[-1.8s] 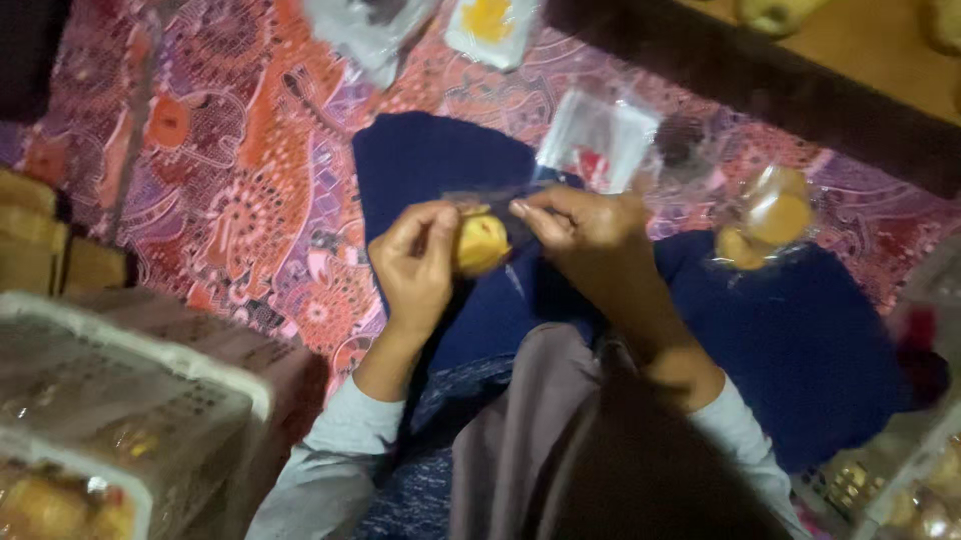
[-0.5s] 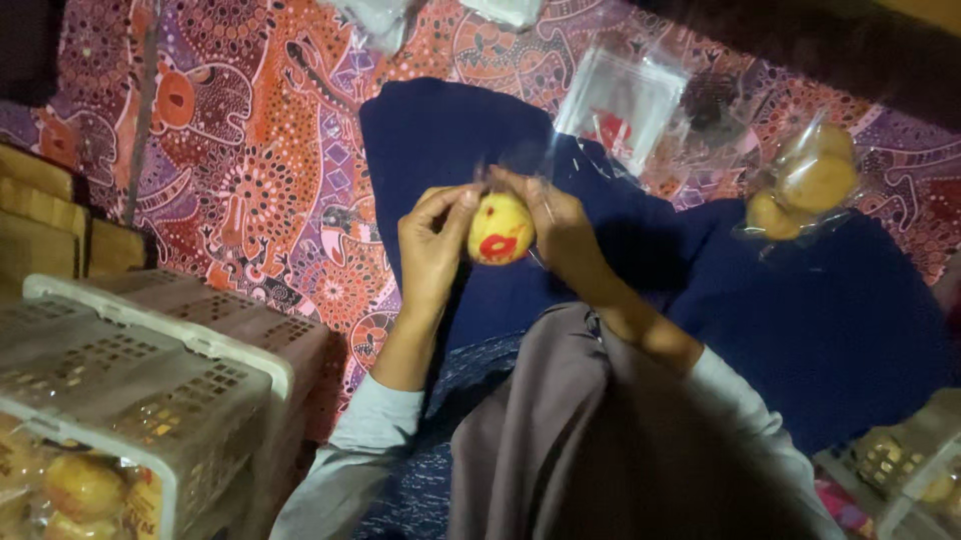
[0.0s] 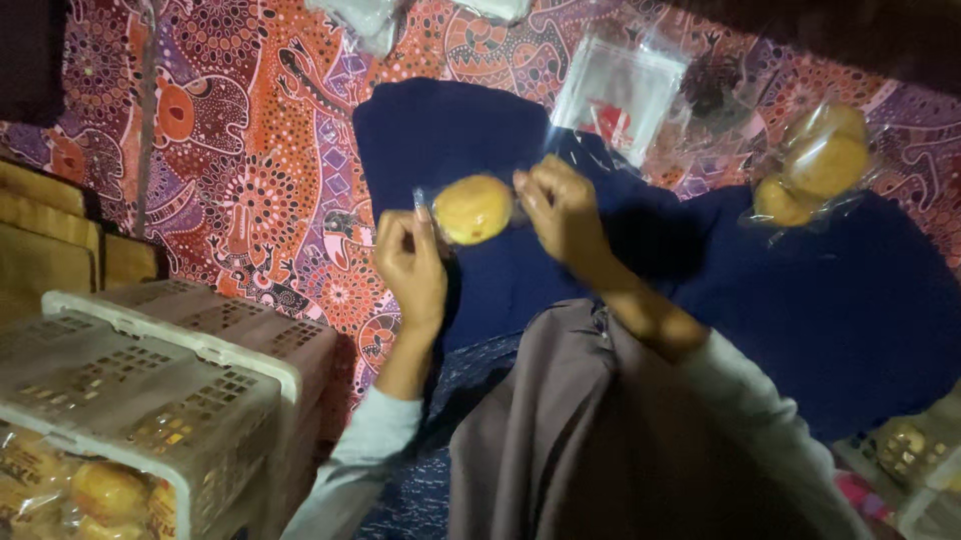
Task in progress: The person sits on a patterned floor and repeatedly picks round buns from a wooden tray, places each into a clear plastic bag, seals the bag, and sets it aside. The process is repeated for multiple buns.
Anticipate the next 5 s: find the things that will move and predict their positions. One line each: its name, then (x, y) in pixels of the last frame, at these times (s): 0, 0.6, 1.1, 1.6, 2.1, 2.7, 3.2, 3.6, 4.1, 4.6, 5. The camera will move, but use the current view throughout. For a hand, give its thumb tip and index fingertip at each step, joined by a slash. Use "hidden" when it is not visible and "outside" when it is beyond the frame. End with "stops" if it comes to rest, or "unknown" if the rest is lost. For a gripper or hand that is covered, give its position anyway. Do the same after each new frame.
yellow bun in clear bag: (471, 210) (701, 168) (901, 158) outside hidden hidden hidden hidden hidden hidden hidden
yellow bun in clear bag: (827, 164) (827, 164) (866, 177) outside hidden hidden hidden hidden hidden hidden hidden
yellow bun in clear bag: (784, 201) (784, 201) (784, 201) (784, 201) (784, 185) (787, 190) (853, 134) (878, 161) outside hidden hidden
yellow bun in clear bag: (835, 126) (835, 126) (835, 126) (835, 126) (835, 126) (835, 126) (871, 137) (904, 147) hidden hidden hidden
left hand: (422, 203)/(430, 229) (669, 180)/(662, 179) (835, 166)/(849, 149) (875, 82)/(889, 64) (788, 196)/(756, 154) (804, 208)/(799, 169) (877, 122)/(850, 92) (909, 112)/(883, 122) (620, 52)/outside (569, 45)/(544, 47) (555, 34)/(539, 18)
right hand: (517, 171)/(538, 193) (733, 155)/(721, 139) (902, 164)/(919, 147) outside outside (872, 197)/(856, 195) (917, 120)/(912, 120) (882, 141)/(887, 136) outside outside outside

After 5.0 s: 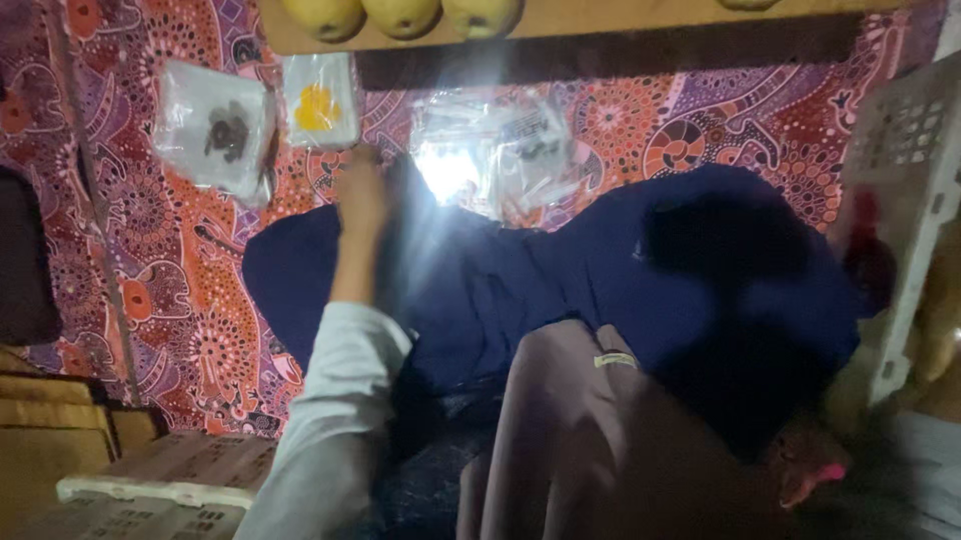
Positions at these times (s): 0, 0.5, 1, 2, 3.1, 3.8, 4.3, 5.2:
round yellow bun: hidden outside outside outside (440, 122) (440, 111) (357, 163) (218, 331)
clear bag with red label: hidden (439, 168) (415, 148) (526, 85) (432, 110) (439, 121) (360, 167) (235, 317)
left hand: (390, 164)/(375, 156) (438, 165)/(435, 156) (371, 131)/(350, 103) (512, 37)/(508, 26) (373, 89)/(434, 42) (461, 193)/(422, 165) (444, 251)/(352, 189) (266, 290)/(266, 277)
right hand: (910, 230)/(921, 225) (501, 151)/(527, 88) (411, 159)/(406, 127) (680, 51)/(680, 41) (443, 170)/(450, 89) (471, 145)/(478, 74) (388, 193)/(392, 127) (264, 295)/(223, 278)

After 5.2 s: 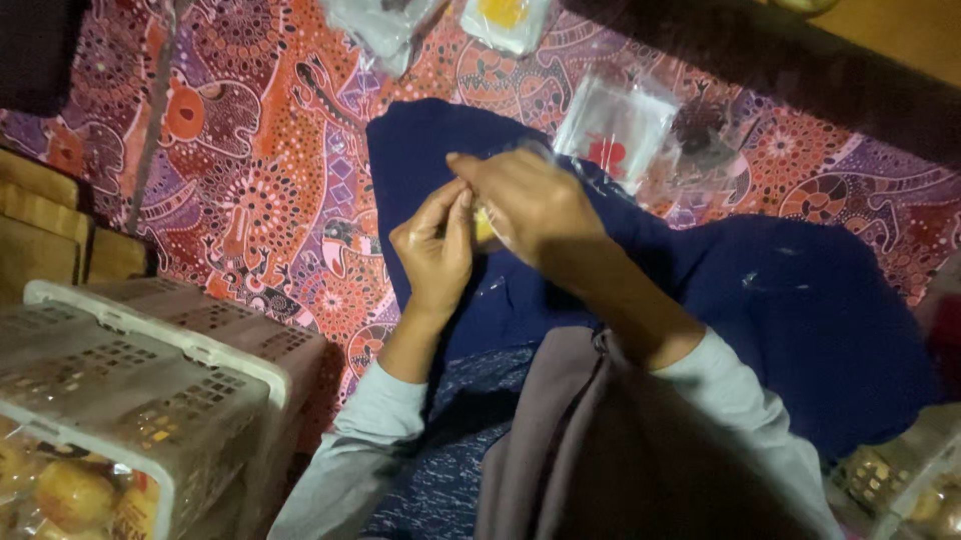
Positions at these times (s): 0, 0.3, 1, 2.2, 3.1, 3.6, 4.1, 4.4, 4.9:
round yellow bun: (483, 224) (503, 222) (517, 205) (523, 193) (857, 219) stops
clear bag with red label: (490, 214) (508, 204) (511, 193) (520, 192) (857, 219) stops
clear bag with brown label: hidden hidden hidden hidden (738, 186) (756, 187) (753, 194) (765, 196) (790, 200)
left hand: (464, 194)/(465, 180) (468, 191)/(472, 179) (489, 229)/(482, 204) (494, 209)/(492, 225) (739, 191)/(743, 177) (742, 160)/(736, 157) (744, 188)/(746, 159) (794, 185)/(806, 150) (779, 179)/(783, 180)
right hand: (486, 200)/(466, 165) (580, 117)/(581, 76) (526, 239)/(518, 179) (574, 189)/(581, 191) (753, 191)/(757, 192) (801, 188)/(789, 189) (932, 204)/(949, 178) (943, 212)/outside (871, 194)/(904, 165)

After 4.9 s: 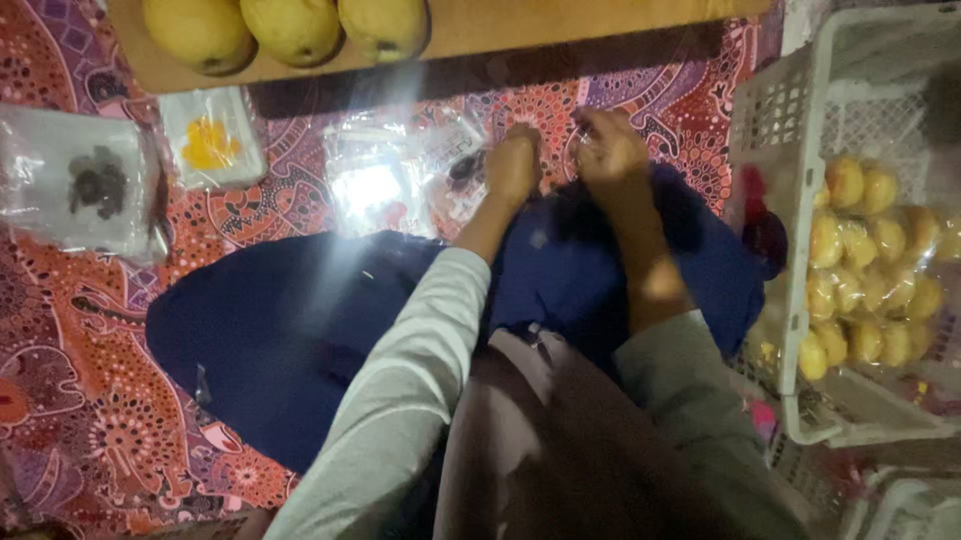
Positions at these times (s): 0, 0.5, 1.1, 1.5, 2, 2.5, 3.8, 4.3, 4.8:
round yellow bun: hidden hidden hidden outside outside (358, 118) (274, 421) (214, 447) (251, 433)
clear bag with brown label: (514, 188) (515, 197) (485, 188) (430, 140) (332, 110) (357, 118) (272, 403) (208, 426) (243, 419)
left hand: (534, 147)/(538, 144) (485, 160)/(479, 139) (470, 166)/(471, 150) (415, 111)/(396, 108) (260, 103)/(324, 66) (429, 189)/(366, 135) (230, 412)/(234, 401) (139, 441)/(147, 394) (202, 410)/(215, 407)
right hand: (578, 138)/(584, 101) (524, 186)/(517, 182) (486, 182)/(475, 151) (435, 217)/(425, 199) (455, 38)/outside (363, 159)/(378, 71) (258, 348)/(223, 327) (272, 379)/(254, 356) (233, 385)/(241, 379)

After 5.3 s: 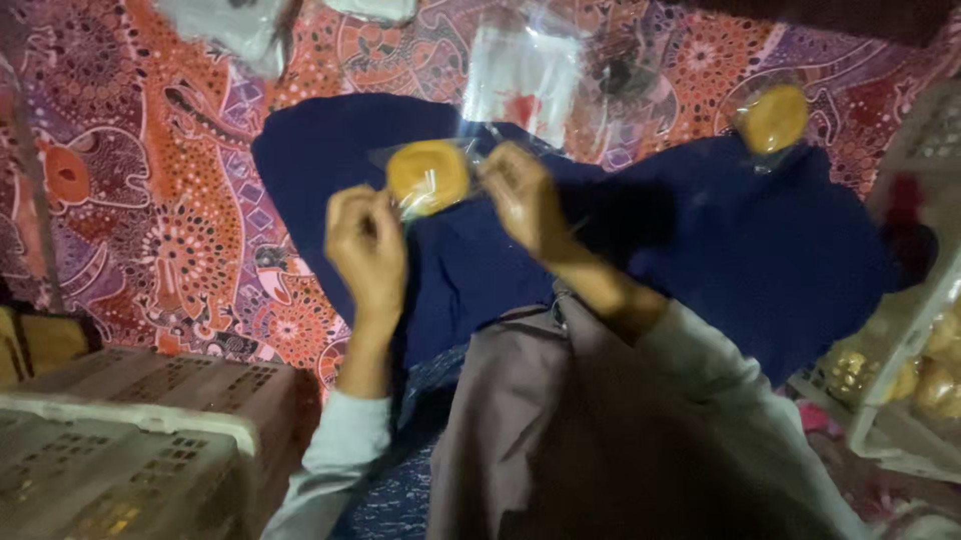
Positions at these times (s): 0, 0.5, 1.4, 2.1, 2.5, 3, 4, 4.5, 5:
round yellow bun: (428, 177) (768, 123) (731, 158) stops
clear bag with brown label: (428, 177) (768, 118) (731, 158) stops
clear bag with brown label: hidden hidden (691, 67) (763, 96) (691, 56) (647, 67) outside outside (577, 10)
left hand: (382, 198)/(384, 213) (623, 26)/outside (662, 40)/(655, 13) (604, 36)/(606, 34) (642, 50)/(655, 21) (628, 33)/(627, 23) outside outside (602, 118)/(616, 92)
right hand: (480, 171)/(486, 174) (822, 78)/(820, 80) (736, 77)/(725, 83) (800, 107)/(805, 100) (719, 64)/(745, 13) (701, 58)/(692, 36) outside (607, 44)/outside (574, 50)/outside

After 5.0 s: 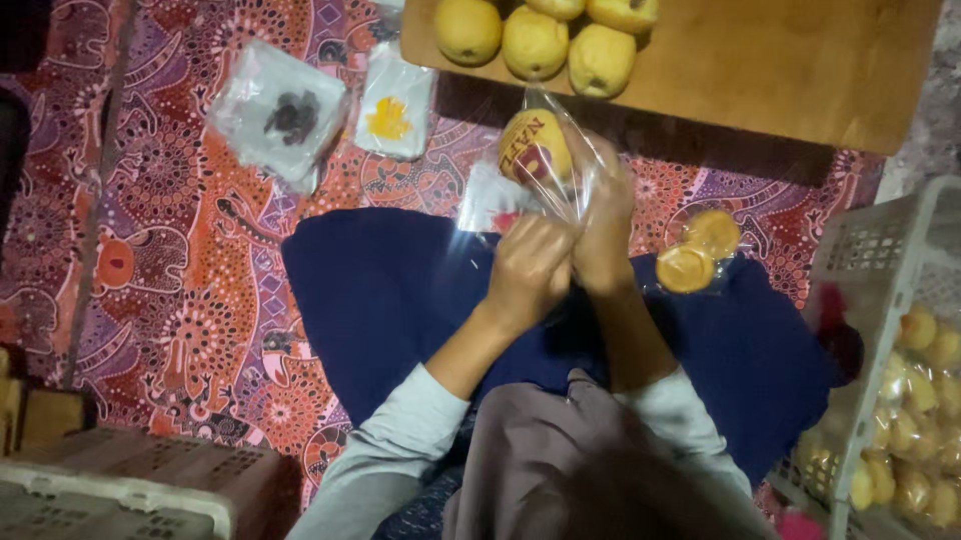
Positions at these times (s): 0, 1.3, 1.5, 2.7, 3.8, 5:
round yellow bun: (712, 234) (712, 234) (712, 234) (712, 234) (712, 234) (782, 232)
clear bag with red label: (712, 234) (712, 234) (712, 234) (712, 234) (712, 234) (787, 234)
round yellow bun: (685, 268) (685, 268) (685, 268) (685, 268) (685, 268) (915, 307)
clear bag with brown label: (685, 268) (685, 268) (685, 268) (685, 268) (685, 268) (904, 304)
round yellow bun: (536, 147) (389, 344) (395, 341) (387, 310) (418, 318) (934, 315)
clear bag with brown label: (547, 158) (382, 322) (387, 320) (385, 291) (418, 318) (934, 315)
left hand: (568, 231)/(577, 213) (341, 306)/(356, 299) (352, 297)/(362, 279) (345, 303)/(355, 298) (385, 309)/(387, 323) (780, 221)/(767, 205)
right hand: (547, 182)/(566, 121) (401, 305)/(399, 290) (379, 315)/(367, 309) (457, 320)/(451, 285) (449, 294)/(461, 304) (933, 306)/(934, 286)

